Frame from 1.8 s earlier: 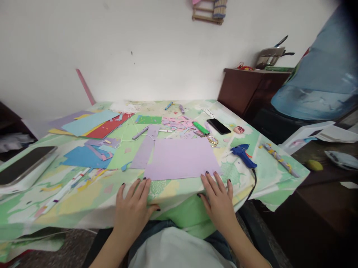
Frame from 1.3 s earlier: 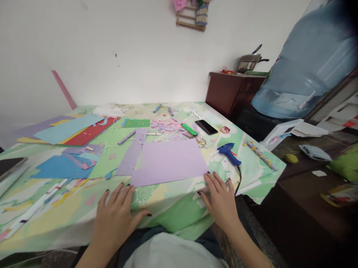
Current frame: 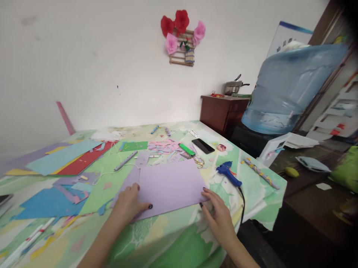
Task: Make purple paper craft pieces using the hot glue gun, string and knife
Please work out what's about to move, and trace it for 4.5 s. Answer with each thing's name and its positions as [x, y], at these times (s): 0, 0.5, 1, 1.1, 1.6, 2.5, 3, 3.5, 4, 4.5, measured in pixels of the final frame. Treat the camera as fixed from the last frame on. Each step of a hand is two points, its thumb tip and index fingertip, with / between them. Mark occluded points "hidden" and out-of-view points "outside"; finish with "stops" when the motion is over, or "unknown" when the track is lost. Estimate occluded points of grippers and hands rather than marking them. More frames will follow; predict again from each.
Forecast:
large purple paper sheet: [169, 188] [167, 189] [172, 181] [168, 179] [154, 176] [152, 183] [152, 192] [147, 192] stops
green utility knife: [187, 150] [187, 150] [183, 147] [183, 147] [183, 133] [227, 189] [235, 212] [229, 219] [232, 219] [234, 213]
left hand: [147, 202]/[139, 190] [148, 189]/[142, 174] [150, 172]/[150, 167] [148, 171]/[149, 167] [128, 167]/[132, 166] [133, 164]/[131, 164] [150, 174]/[151, 166] [182, 205]/[189, 200] [188, 209]/[188, 211] [188, 211]/[188, 213]
right hand: [205, 204]/[202, 194] [201, 191]/[197, 183] [187, 152]/[184, 150] [187, 152]/[185, 149] [185, 139]/[184, 132] [230, 182]/[227, 197] [235, 209]/[240, 223] [236, 231]/[230, 216] [240, 232]/[233, 217] [239, 227]/[234, 214]

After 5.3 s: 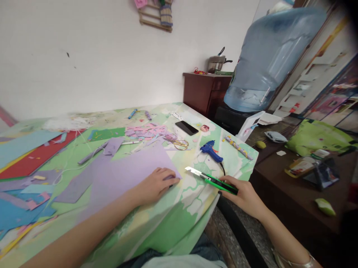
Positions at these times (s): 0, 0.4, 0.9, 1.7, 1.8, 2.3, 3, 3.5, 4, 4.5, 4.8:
green utility knife: [215, 182] [214, 182] [211, 179] [211, 178] [211, 178] [210, 179] stops
right hand: [221, 191]/[218, 182] [220, 189]/[216, 179] [219, 183]/[213, 174] [220, 182]/[214, 175] [220, 182]/[214, 175] [219, 182]/[213, 175] stops

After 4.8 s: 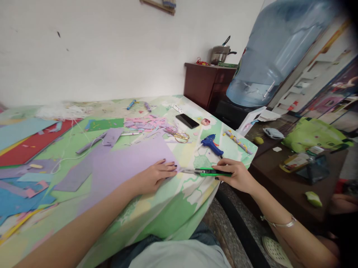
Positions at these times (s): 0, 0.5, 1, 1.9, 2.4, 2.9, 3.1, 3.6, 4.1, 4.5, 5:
green utility knife: [208, 172] [209, 173] [209, 173] [208, 173] [207, 174] [206, 175] [205, 174] [204, 175] stops
right hand: [218, 175]/[212, 168] [218, 175]/[212, 168] [218, 176]/[212, 169] [217, 177]/[210, 169] [216, 177]/[210, 169] [215, 178]/[208, 170] [214, 178]/[208, 170] [213, 178]/[207, 170] stops

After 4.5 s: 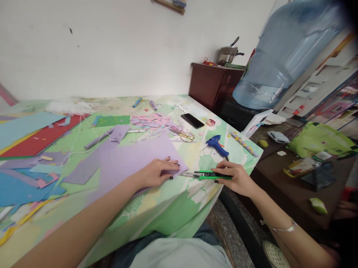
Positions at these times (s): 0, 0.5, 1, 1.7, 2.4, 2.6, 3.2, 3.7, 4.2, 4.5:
left hand: [170, 175]/[181, 170] [170, 176]/[181, 170] [168, 175]/[181, 171] [165, 177]/[181, 170] [170, 173]/[182, 169] [172, 174]/[181, 168] [160, 182]/[178, 166] [159, 182]/[177, 166] [159, 184]/[177, 166] [155, 187]/[175, 167]
right hand: [217, 179]/[210, 170] [217, 179]/[210, 171] [216, 179]/[208, 171] [213, 179]/[207, 171] [212, 179]/[205, 172] [212, 179]/[205, 171] [211, 178]/[205, 171] [210, 179]/[204, 172] [210, 179]/[203, 172] [213, 177]/[206, 170]

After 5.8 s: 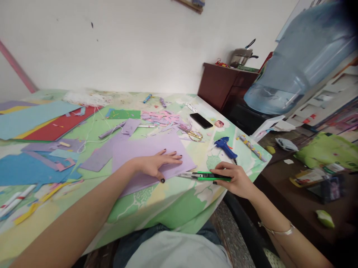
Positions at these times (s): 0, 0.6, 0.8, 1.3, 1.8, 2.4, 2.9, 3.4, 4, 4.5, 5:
large purple paper sheet: [149, 160] [149, 160] [149, 160] [150, 160] [150, 160] [151, 163] [150, 154] [154, 144] stops
green utility knife: [205, 176] [204, 177] [203, 176] [202, 177] [201, 178] [208, 175] [202, 163] [206, 152] [213, 147] [196, 151] [196, 150]
left hand: [166, 182]/[184, 164] [166, 182]/[184, 164] [165, 181]/[184, 164] [166, 183]/[183, 163] [165, 181]/[184, 163] [163, 150]/[156, 137] [153, 132]/[151, 132] [171, 144]/[171, 142] [180, 152]/[183, 152] [176, 154]/[175, 147] [171, 157]/[171, 153]
right hand: [215, 181]/[208, 172] [214, 181]/[207, 172] [213, 180]/[206, 172] [212, 181]/[205, 172] [211, 182]/[204, 173] [216, 178]/[211, 170] [211, 166]/[206, 160] [211, 157]/[209, 153] [218, 153]/[216, 148] [204, 156]/[201, 153] [204, 153]/[200, 149]

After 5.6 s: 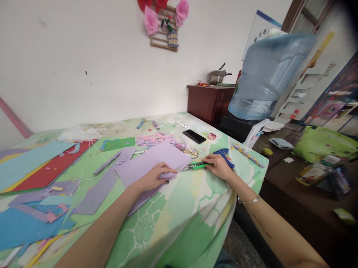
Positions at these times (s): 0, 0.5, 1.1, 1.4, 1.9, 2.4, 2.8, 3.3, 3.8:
green utility knife: [197, 165] [198, 167] [197, 168] [197, 168] [197, 168] [196, 169] [195, 170] stops
left hand: [166, 181]/[177, 174] [165, 181]/[177, 176] [165, 181]/[174, 180] [166, 181]/[173, 180] [167, 182]/[172, 183] [166, 182]/[170, 183] [166, 183]/[170, 184] [165, 184]/[168, 185] [163, 183]/[163, 184]

